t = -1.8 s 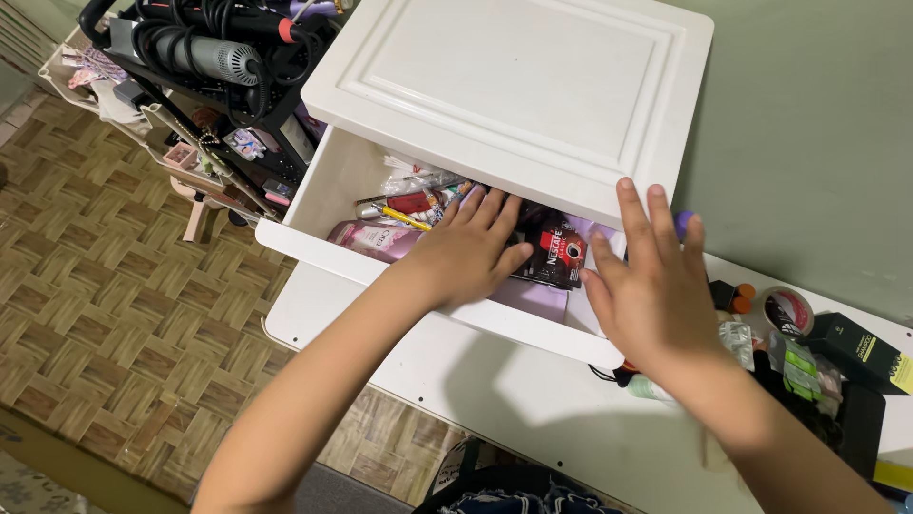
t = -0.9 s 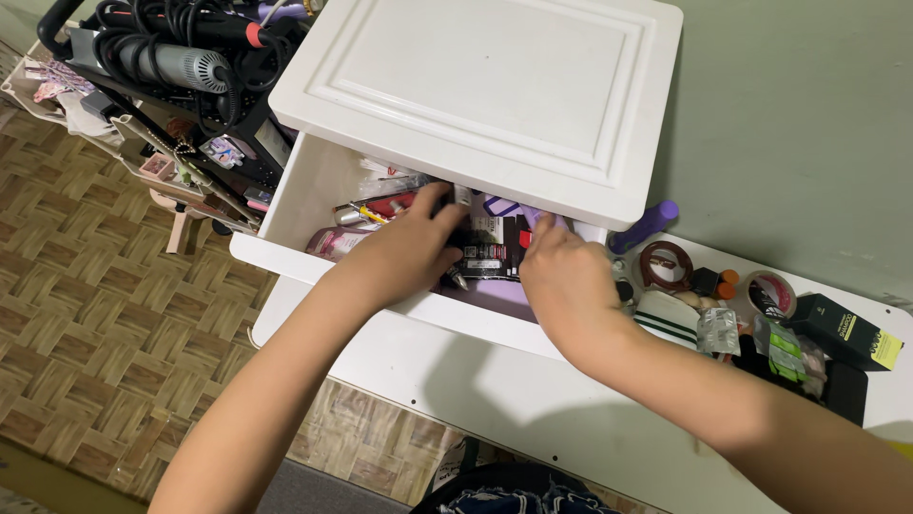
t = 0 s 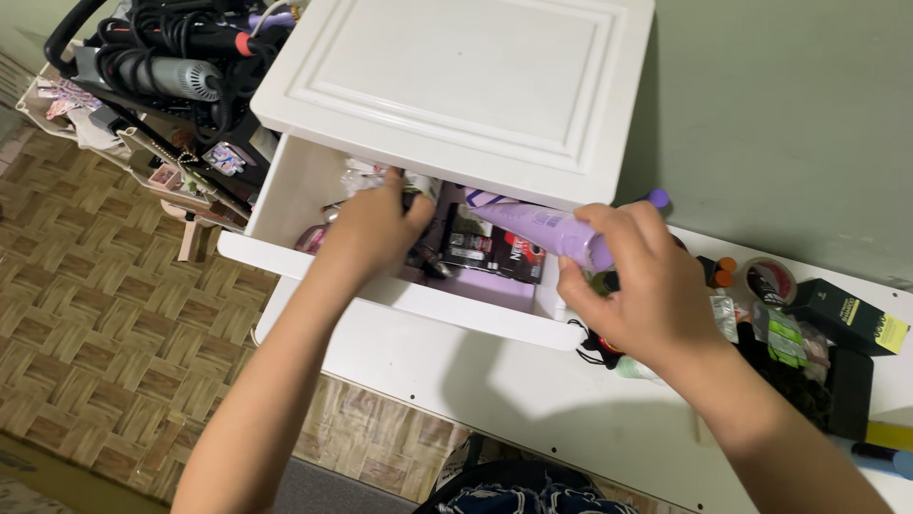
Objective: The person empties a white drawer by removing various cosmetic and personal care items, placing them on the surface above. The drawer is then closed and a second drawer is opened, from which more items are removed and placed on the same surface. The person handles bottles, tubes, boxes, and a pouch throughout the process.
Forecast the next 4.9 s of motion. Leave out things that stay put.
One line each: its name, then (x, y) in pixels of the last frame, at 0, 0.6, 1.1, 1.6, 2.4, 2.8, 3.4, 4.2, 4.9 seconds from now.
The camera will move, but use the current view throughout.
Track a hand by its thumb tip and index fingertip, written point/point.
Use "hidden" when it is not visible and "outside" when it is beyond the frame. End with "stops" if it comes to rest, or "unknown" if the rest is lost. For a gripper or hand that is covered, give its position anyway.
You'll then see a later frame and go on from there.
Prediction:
lilac Solcare tube: (542, 228) (625, 240) outside (893, 281) (714, 223) (737, 220) stops
dark bottle with white label: (418, 197) (357, 219) (548, 279) (780, 281) (732, 239) (764, 241) (831, 221) (752, 237) (760, 220)
left hand: (426, 200)/(391, 179) (273, 206)/(267, 202) (374, 384)/(384, 312) (700, 354)/(681, 289) (684, 298)/(667, 248) (704, 293)/(694, 243) (729, 280)/(756, 234) (713, 422)/(743, 396) (510, 346)/(508, 301)
right hand: (566, 264)/(582, 217) (739, 262)/(710, 236) outside/(866, 328) (818, 301)/(825, 277) (684, 232)/(698, 218) (746, 221)/(764, 194) (773, 242)/(799, 212) (729, 244)/(776, 219) (544, 366)/(547, 293)

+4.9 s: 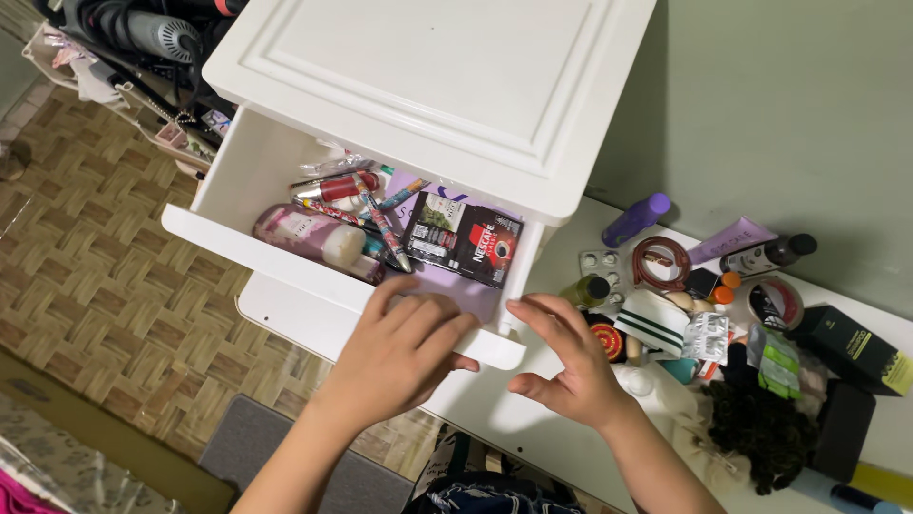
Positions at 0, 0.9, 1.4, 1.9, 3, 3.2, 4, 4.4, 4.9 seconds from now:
black Nescafe sachets: (462, 240) (462, 240) (462, 240) (439, 242) (528, 238) (590, 263) (676, 331) (656, 323) (638, 353)
left hand: (470, 362)/(471, 315) (483, 366)/(490, 324) (464, 368)/(456, 293) (348, 310)/(314, 239) (379, 267)/(395, 233) (463, 323)/(480, 239) (629, 361)/(628, 322) (644, 347)/(642, 324) (634, 388)/(645, 351)
right hand: (507, 383)/(517, 307) (507, 370)/(516, 348) (555, 359)/(565, 318) (442, 278)/(445, 229) (531, 239)/(544, 130) (587, 236)/(596, 146) (694, 334)/(701, 318) (663, 327)/(682, 311) (672, 297)/(695, 271)

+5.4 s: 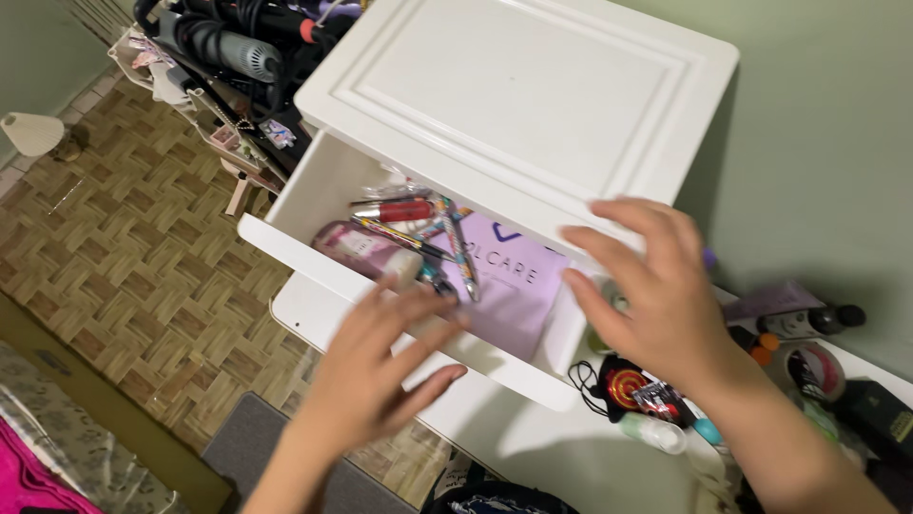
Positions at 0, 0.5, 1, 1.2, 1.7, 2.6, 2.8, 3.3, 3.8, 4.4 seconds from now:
pink lotion bottle bunched with pens: (371, 253) (371, 253) (371, 253) (371, 253) (371, 253) (352, 260) (350, 260) (364, 248) (474, 265) (889, 436)
left hand: (462, 376)/(464, 320) (411, 355)/(383, 301) (399, 380)/(378, 321) (398, 380)/(377, 322) (400, 376)/(381, 312) (401, 380)/(370, 303) (402, 381)/(372, 303) (400, 374)/(362, 288) (441, 382)/(373, 305) (794, 395)/(858, 378)
right hand: (573, 277)/(571, 236) (495, 226)/(461, 176) (467, 224)/(450, 187) (430, 286)/(427, 233) (442, 307)/(427, 256) (406, 330)/(363, 259) (401, 324)/(353, 248) (424, 304)/(382, 240) (543, 369)/(485, 257) (865, 498)/(825, 411)

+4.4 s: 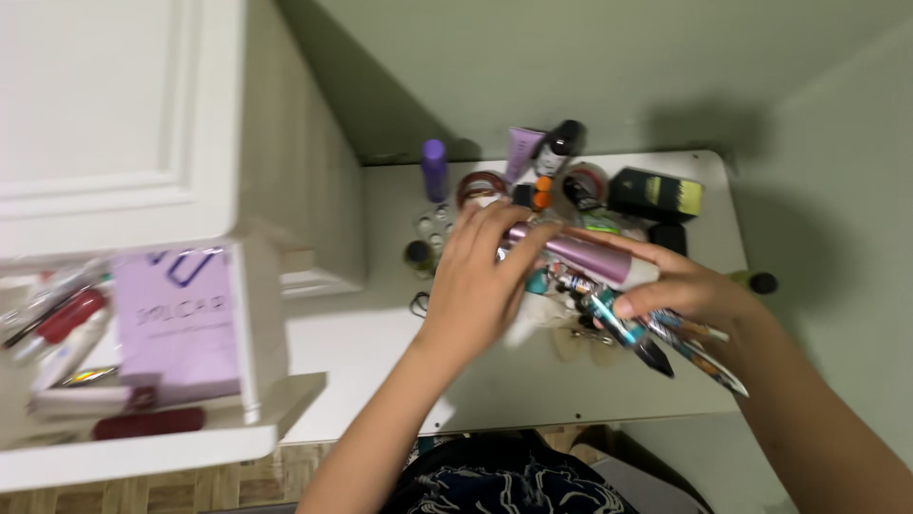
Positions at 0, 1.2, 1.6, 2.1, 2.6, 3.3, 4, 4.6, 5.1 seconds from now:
pink lotion bottle bunched with pens: (588, 260) (538, 230) (521, 238) stops
bunch of red lip gloss, white tube and slim box: (68, 328) (68, 328) (68, 328) (68, 328) (68, 328) (127, 345) (123, 349) (115, 350) (94, 352)
left hand: (529, 264)/(551, 225) (520, 256)/(499, 247) (520, 269)/(506, 238) (508, 369)/(502, 308) (108, 470)/(40, 430) (71, 465)/outside (63, 470)/outside outside outside
right hand: (622, 307)/(590, 245) (550, 246)/(557, 218) (556, 253)/(558, 225) (492, 227)/(493, 192) (161, 387)/(95, 350) (183, 361)/(83, 297) (178, 365)/(97, 331) (167, 353)/(89, 329) (124, 371)/(73, 330)

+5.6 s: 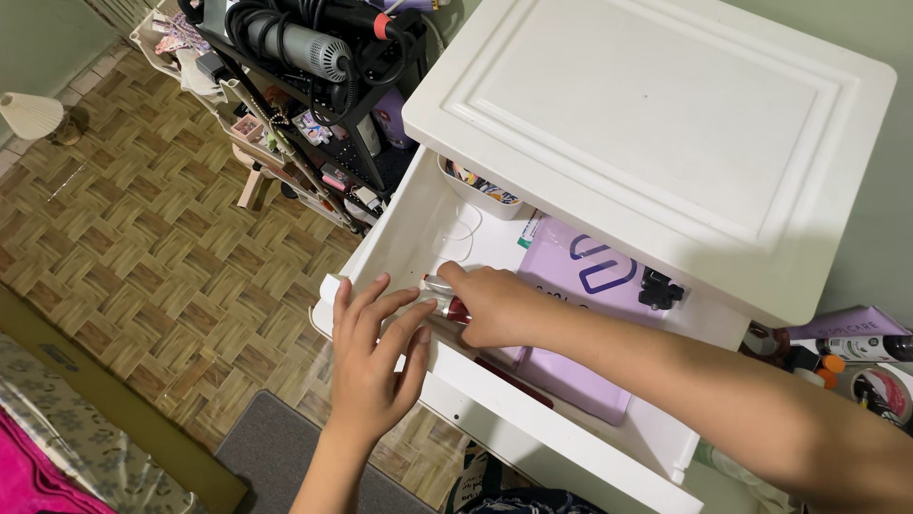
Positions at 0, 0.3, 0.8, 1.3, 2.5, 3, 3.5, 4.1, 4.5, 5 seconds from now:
bunch of red lip gloss, white tube and slim box: (454, 304) (462, 307) (521, 308) outside (823, 384) (833, 393) stops
left hand: (423, 333)/(430, 307) (425, 334)/(433, 308) (452, 344)/(455, 314) (735, 495)/(659, 348) (705, 376)/(711, 325) (703, 386)/(706, 335) (782, 457)/(791, 385) (529, 432)/(492, 354) (465, 361)/(437, 294) (460, 361)/(452, 325)
right hand: (471, 334)/(451, 288) (484, 330)/(461, 284) (495, 331)/(479, 285) (750, 435)/(683, 338) (731, 370)/(781, 359) (769, 391)/(799, 376) (808, 380)/(849, 357) (577, 360)/(536, 306) (552, 360)/(477, 295) (494, 302)/(492, 305)

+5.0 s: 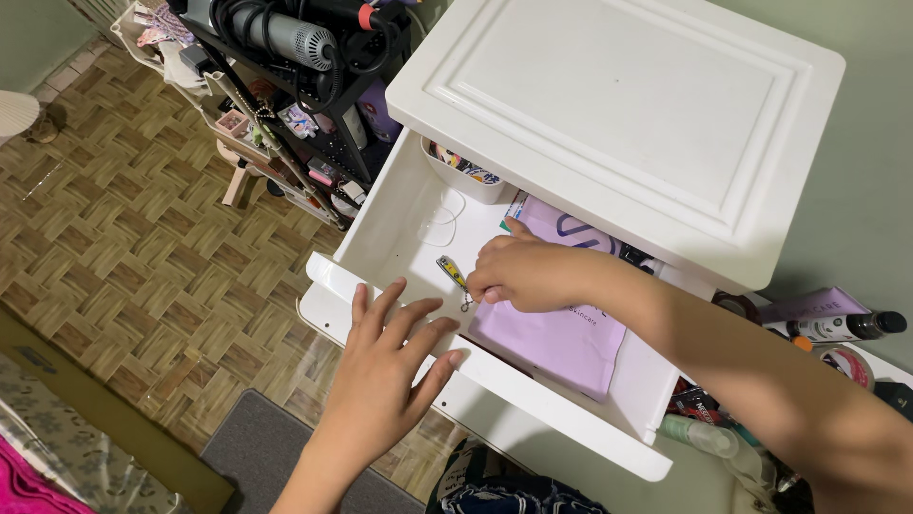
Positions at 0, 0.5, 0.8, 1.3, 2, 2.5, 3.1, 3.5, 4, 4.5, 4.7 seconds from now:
lilac Solcare pouch: (556, 300) (549, 313) (543, 313) (511, 265) (532, 262) (478, 332) (720, 375) (885, 436) (802, 409) (788, 399) (796, 406)
left hand: (458, 358)/(450, 323) (495, 342)/(475, 329) (501, 305)/(464, 342) (466, 257)/(465, 301) (471, 274)/(491, 271) (352, 349)/(377, 331) (521, 451)/(479, 341) (784, 469)/(720, 381) (738, 388)/(732, 349) (714, 397)/(718, 348) (743, 427)/(751, 370)
right hand: (490, 301)/(488, 305) (483, 258)/(481, 257) (477, 256)/(466, 246) (540, 276)/(521, 228) (574, 263)/(556, 220) (557, 318)/(572, 214) (884, 347)/(878, 239) outside (852, 441)/(841, 433) (861, 418)/(867, 411) (842, 398)/(884, 395)

